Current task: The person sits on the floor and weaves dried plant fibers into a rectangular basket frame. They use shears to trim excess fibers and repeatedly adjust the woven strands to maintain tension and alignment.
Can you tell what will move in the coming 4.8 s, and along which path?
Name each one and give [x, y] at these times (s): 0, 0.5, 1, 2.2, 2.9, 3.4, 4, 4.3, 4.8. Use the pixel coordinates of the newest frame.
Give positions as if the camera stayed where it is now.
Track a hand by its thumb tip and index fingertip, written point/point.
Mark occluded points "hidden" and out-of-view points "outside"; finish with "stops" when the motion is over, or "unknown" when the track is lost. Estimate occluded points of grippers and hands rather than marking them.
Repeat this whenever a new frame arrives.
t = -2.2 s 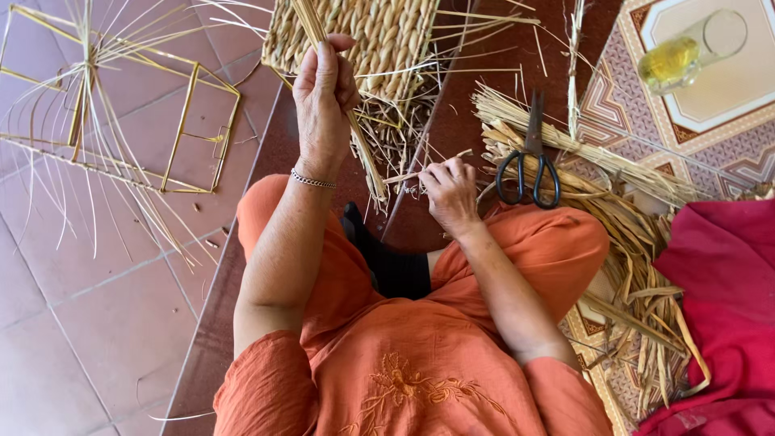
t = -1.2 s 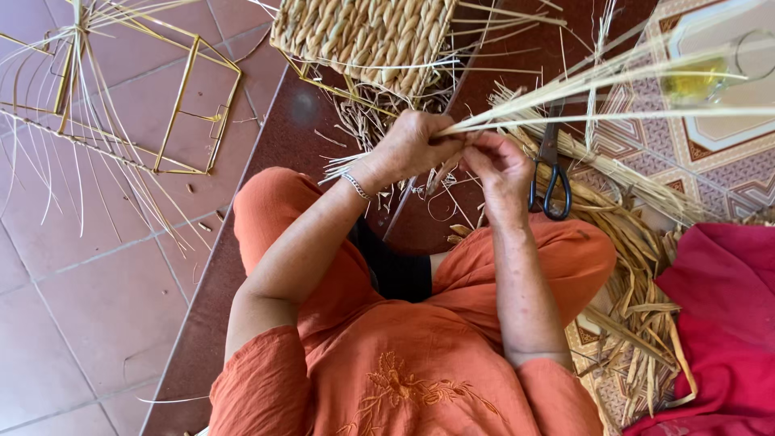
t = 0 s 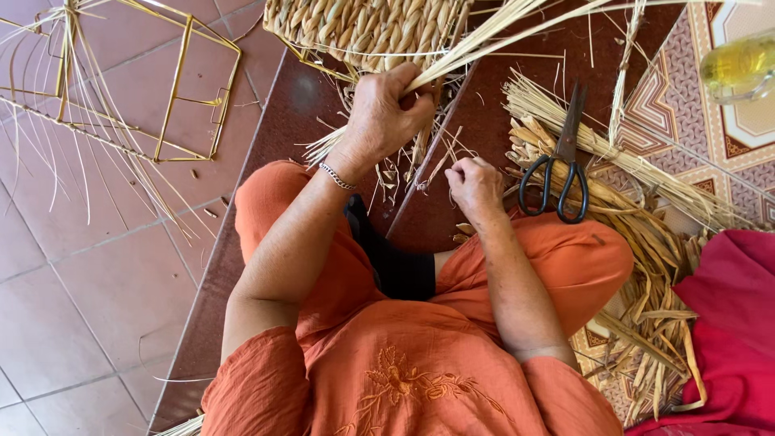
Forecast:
bundle of pale thin reeds: [466, 51] [509, 85] [535, 127] [559, 55] [536, 116] [486, 129] [500, 105] [588, 48] [610, 74]
short brown fiber tying strip: [434, 172] [438, 156] hidden hidden [466, 105] [477, 125] [469, 94] [469, 100] [480, 113]
left hand: [423, 89]/[422, 95] [447, 132]/[447, 127] [450, 155]/[443, 147] [465, 105]/[469, 83] [469, 120]/[459, 115] [472, 140]/[468, 131] [466, 116]/[462, 113] [473, 119]/[474, 124] [490, 141]/[498, 134]
right hand: [446, 172]/[454, 173] [465, 145]/[465, 140] [462, 157]/[460, 155] [485, 142]/[479, 137] [473, 150]/[473, 139] [488, 117]/[497, 116] [513, 129]/[525, 126] [502, 134]/[504, 120] [498, 133]/[501, 125]

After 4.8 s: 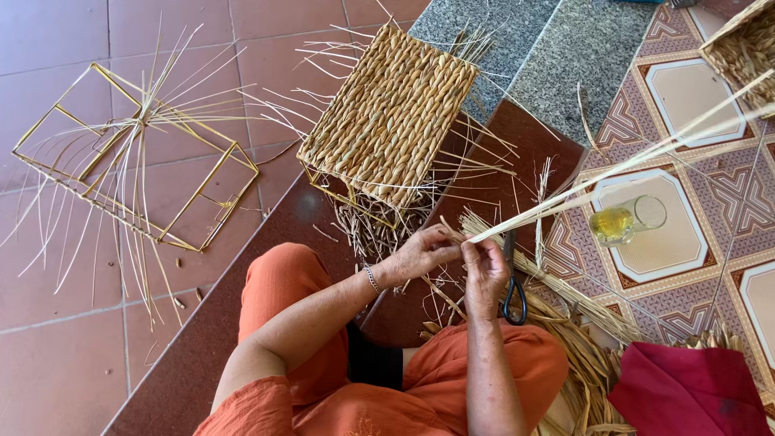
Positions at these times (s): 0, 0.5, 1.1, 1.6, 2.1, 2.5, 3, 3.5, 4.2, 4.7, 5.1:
bundle of pale thin reeds: [533, 214] [520, 201] [529, 201] [506, 182] [496, 184] [506, 180] [493, 180] [503, 178] [481, 192] [497, 208] [522, 219]
short brown fiber tying strip: [452, 231] [447, 238] [446, 237] [462, 246] [459, 251] [462, 249] [460, 247] [462, 249] [455, 245] [449, 248] hidden
left hand: [460, 251]/[464, 247] [456, 254]/[455, 244] [449, 242]/[447, 240] [446, 249]/[454, 243] [450, 252]/[438, 255] [450, 255]/[448, 242] [449, 252]/[438, 250] [451, 253]/[448, 242] [448, 254]/[440, 252] [442, 249]/[430, 262] [444, 271]/[435, 264]
right hand: [465, 246]/[466, 241] [463, 249]/[462, 249] [460, 252]/[464, 246] [458, 253]/[463, 243] [455, 256]/[460, 247] [459, 251]/[466, 245] [458, 251]/[463, 245] [457, 253]/[465, 246] [455, 255]/[455, 246] [450, 255]/[451, 248] [479, 243]/[480, 242]

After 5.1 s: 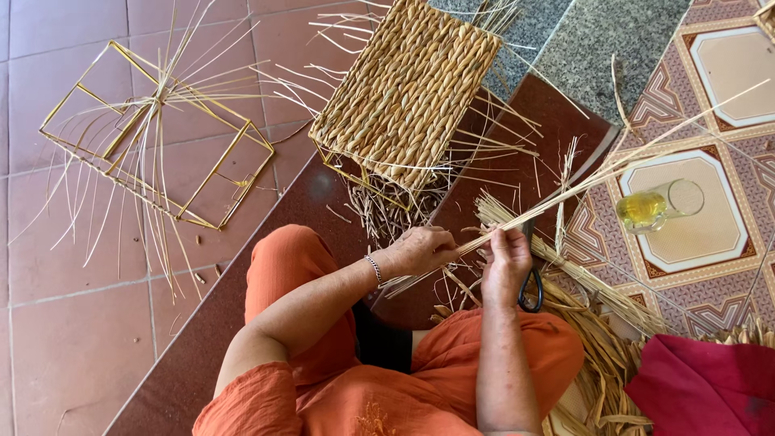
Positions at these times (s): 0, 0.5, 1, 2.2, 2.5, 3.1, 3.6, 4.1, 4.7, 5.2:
bundle of pale thin reeds: [545, 206] [565, 202] [561, 199] [543, 190] [542, 190] [545, 189] [536, 190] [544, 189] [546, 195] [548, 205]
partly woven rectangular basket: [406, 94] [411, 86] [405, 95] [401, 101] [401, 100] [404, 98] [399, 91] [395, 65] [239, 57] [101, 136]
left hand: [459, 257]/[450, 250] [426, 175]/[427, 162] [398, 193]/[394, 197] [401, 202]/[399, 200] [406, 190]/[402, 192] [409, 198]/[402, 192] [410, 165]/[415, 169] [406, 97]/[408, 102] [186, 76]/[203, 65] [99, 174]/[113, 163]
right hand: [497, 230]/[499, 229] [519, 228]/[522, 228] [522, 228]/[525, 227] [504, 225]/[506, 224] [503, 227]/[506, 226] [503, 231]/[507, 230] [502, 229]/[507, 226] [504, 232]/[509, 230] [512, 236]/[517, 234] [520, 239]/[524, 236]

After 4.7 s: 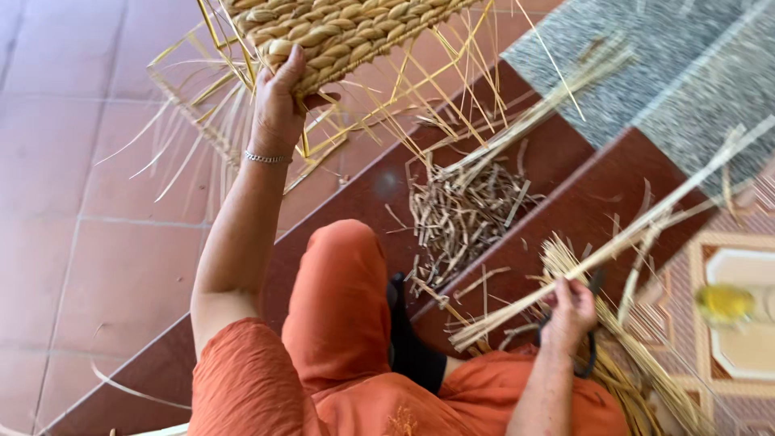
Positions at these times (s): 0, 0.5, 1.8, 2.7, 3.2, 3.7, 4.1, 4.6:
bundle of pale thin reeds: [612, 248] [609, 259] [634, 237] [656, 244] [681, 296] [649, 306] [631, 307] [475, 246]
partly woven rectangular basket: [345, 36] [193, 79] stops
bundle of tan thin reeds: [533, 115] [533, 115] [533, 115] [535, 74] [538, 94] [412, 146] [395, 157] [380, 189]
left hand: [296, 47]/[311, 39] [185, 116]/[199, 108] [468, 147]/[453, 132] [491, 102]/[488, 102] [506, 85]/[515, 83] [430, 214]/[433, 211] [421, 217]/[424, 216] [409, 247]/[414, 243]
right hand: [561, 280]/[566, 279] [569, 285]/[574, 284] [560, 282]/[564, 277] [565, 288]/[567, 284] [638, 304]/[635, 297] [635, 315]/[628, 306] [616, 305]/[611, 298] [454, 278]/[463, 278]

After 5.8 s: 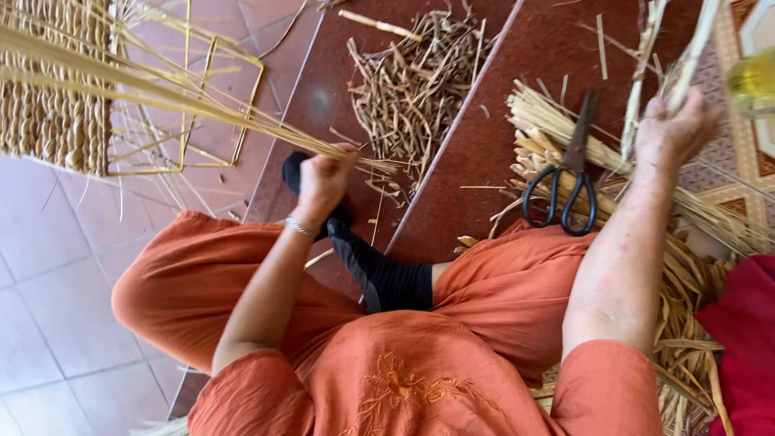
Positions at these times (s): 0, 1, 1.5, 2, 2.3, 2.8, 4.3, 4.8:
bundle of pale thin reeds: [690, 67] [699, 40] stops
bundle of tan thin reeds: [200, 107] [167, 54] outside outside outside outside [259, 28] outside
pile of brown fiber scraps: [414, 91] [397, 21] outside outside outside outside outside outside
left hand: [353, 155]/[353, 150] [308, 27]/[309, 32] [407, 52]/[411, 52] outside outside outside [349, 76]/[351, 78] outside
right hand: [658, 105]/[676, 95] [547, 103]/[547, 101] [545, 98]/[547, 94] [556, 101]/[559, 94] [555, 102]/[557, 95] [574, 96]/[577, 95] [580, 105]/[579, 103] [584, 99]/[588, 97]

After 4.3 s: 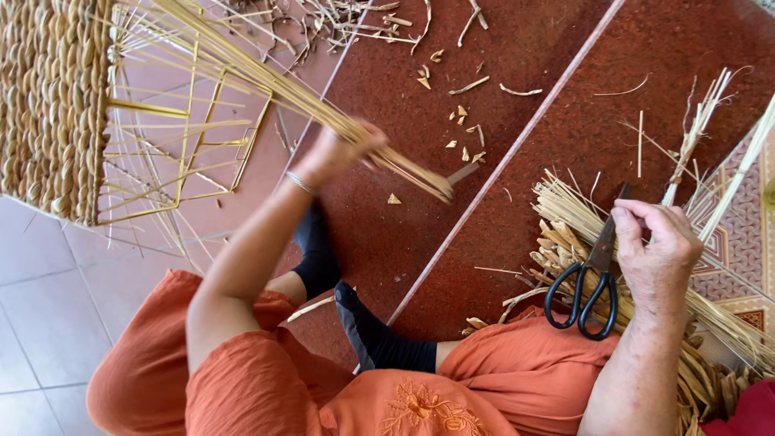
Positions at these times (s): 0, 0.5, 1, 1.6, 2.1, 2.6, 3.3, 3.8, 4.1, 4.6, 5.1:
bundle of pale thin reeds: [741, 170] [741, 170] [741, 170] [741, 170] [766, 106] [770, 138] outside [665, 204] [651, 173] [693, 106] [683, 225]
bundle of tan thin reeds: [291, 91] [208, 33] [270, 32] [286, 16] [327, 20] outside [557, 14] [537, 189] [559, 169] [579, 98] [611, 223]
left hand: [378, 142]/[380, 142] [324, 3]/[327, 8] [379, 16]/[393, 31] [378, 55]/[377, 57] [469, 10]/[469, 8] outside [594, 69]/[594, 70] [548, 205]/[580, 208] [555, 250]/[579, 250] [560, 253]/[576, 221] [536, 323]/[540, 300]
right hand: [623, 211]/[622, 209] [629, 206]/[633, 205] [639, 201]/[642, 201] [652, 213]/[695, 189] [662, 204]/[682, 193] [705, 212]/[724, 213] [748, 234]/[746, 203] [590, 291]/[583, 246] [527, 275]/[517, 253] [511, 272]/[499, 275] [493, 246]/[502, 251]

